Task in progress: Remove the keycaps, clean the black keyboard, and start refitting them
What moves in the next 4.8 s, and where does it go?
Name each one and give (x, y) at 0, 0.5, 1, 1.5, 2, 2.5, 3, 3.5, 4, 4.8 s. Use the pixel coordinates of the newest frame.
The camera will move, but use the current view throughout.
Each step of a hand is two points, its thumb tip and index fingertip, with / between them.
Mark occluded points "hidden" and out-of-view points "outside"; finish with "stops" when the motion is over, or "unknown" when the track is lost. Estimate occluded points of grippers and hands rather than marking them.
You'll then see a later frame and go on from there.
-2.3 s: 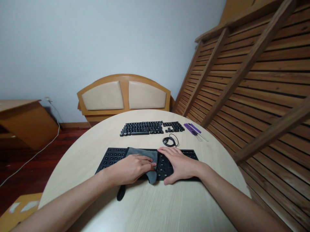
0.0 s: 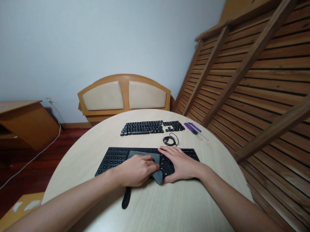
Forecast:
grey cleaning cloth: (145, 165) (119, 162) (97, 165) (151, 159) (156, 162) (162, 181) (159, 173) (177, 160) (178, 173) (181, 168)
left hand: (152, 174)/(160, 170) (119, 166)/(130, 167) (95, 161)/(104, 161) (153, 158)/(162, 156) (167, 171)/(168, 170) (167, 188)/(172, 187) (168, 187)/(170, 187) (177, 160)/(184, 157) (190, 186)/(190, 184) (185, 176)/(195, 175)
right hand: (167, 182)/(158, 149) (167, 182)/(158, 149) (167, 182)/(158, 149) (181, 182)/(172, 146) (181, 181)/(172, 146) (183, 181)/(174, 147) (186, 179)/(176, 147) (187, 156)/(178, 147) (187, 155)/(180, 148) (187, 154)/(182, 148)

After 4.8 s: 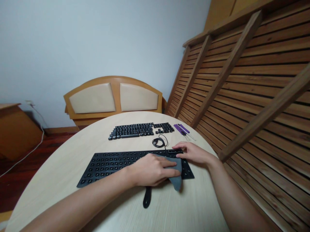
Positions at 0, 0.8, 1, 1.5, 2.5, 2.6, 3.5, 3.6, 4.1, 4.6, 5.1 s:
grey cleaning cloth: (168, 169) (164, 178) (164, 179) (192, 171) (211, 196) (210, 196) (196, 190) (196, 194) (190, 185) (165, 193) (183, 195)
left hand: (171, 178)/(181, 176) (140, 167)/(143, 158) (141, 166)/(146, 155) (145, 174)/(149, 157) (146, 174)/(150, 158) (145, 174)/(149, 158) (146, 173)/(150, 158) (146, 173)/(150, 158) (146, 173)/(150, 157) (146, 170)/(150, 158) (145, 169)/(150, 158)
right hand: (175, 155)/(171, 149) (156, 178)/(151, 171) (162, 179)/(154, 171) (188, 166)/(180, 152) (211, 194)/(197, 183) (209, 194)/(197, 181) (200, 190)/(189, 184) (199, 190)/(186, 183) (184, 187)/(174, 175) (160, 198)/(151, 186) (183, 196)/(171, 190)

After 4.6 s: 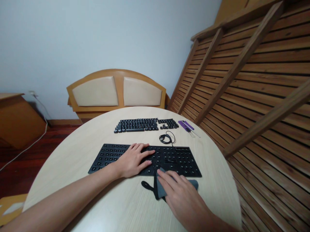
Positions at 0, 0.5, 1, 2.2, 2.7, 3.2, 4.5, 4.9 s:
grey cleaning cloth: (170, 186) (188, 188) (187, 185) (142, 185) (171, 182) (120, 183) (161, 166) (148, 165)
black keyboard without keycaps: (146, 160) (146, 160) (146, 160) (160, 160) stops
left hand: (152, 163)/(155, 152) (151, 162)/(155, 152) (151, 162)/(155, 152) (134, 148)/(138, 148) (133, 147)/(138, 148) (130, 147)/(130, 148) stops
right hand: (165, 189)/(157, 178) (188, 189)/(176, 183) (189, 190)/(175, 182) (138, 194)/(133, 187) (168, 186)/(161, 185) (116, 183)/(115, 177) (153, 162)/(145, 160) (147, 164)/(138, 161)

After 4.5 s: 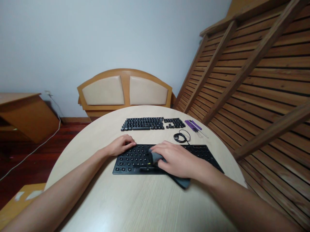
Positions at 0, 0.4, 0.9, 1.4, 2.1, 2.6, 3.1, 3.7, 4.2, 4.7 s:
grey cleaning cloth: (167, 165) (154, 163) (192, 162) (152, 152) (162, 146) (165, 151) (183, 152) (150, 163) (182, 165) (175, 155)
right hand: (159, 161)/(152, 159) (153, 163)/(144, 159) (189, 160)/(182, 160) (151, 151)/(147, 150) (156, 143)/(155, 144) (162, 149)/(157, 147) (177, 147)/(171, 144) (151, 169)/(141, 164) (182, 168)/(170, 162) (177, 154)/(166, 149)

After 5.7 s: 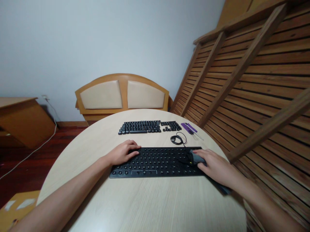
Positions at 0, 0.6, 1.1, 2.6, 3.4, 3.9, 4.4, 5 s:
grey cleaning cloth: (206, 166) (216, 172) (206, 174) (150, 163) (146, 169) (102, 140) (97, 138) (97, 132)
left hand: (139, 152)/(142, 149) (139, 152)/(143, 149) (139, 152)/(142, 149) (143, 148)/(143, 147) (144, 150)/(141, 149) (105, 125)/(104, 125) (99, 125)/(94, 123) (112, 132)/(107, 127)
right hand: (200, 163)/(192, 155) (207, 162)/(201, 156) (195, 162)/(191, 160) (157, 147)/(155, 144) (154, 154)/(150, 148) (154, 153)/(150, 147) (155, 156)/(151, 155) (153, 163)/(150, 163)

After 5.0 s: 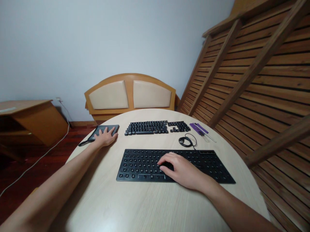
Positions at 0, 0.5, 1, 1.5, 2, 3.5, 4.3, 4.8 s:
grey cleaning cloth: (104, 133) (106, 127) (109, 127) (109, 127) hidden (212, 134) (212, 137) (212, 137)
left hand: (118, 133)/(114, 127) (120, 127)/(115, 123) (122, 126)/(119, 123) (118, 128)/(116, 128) unknown
right hand: (161, 167)/(158, 166) (157, 186)/(152, 157) (156, 186)/(152, 157) unknown

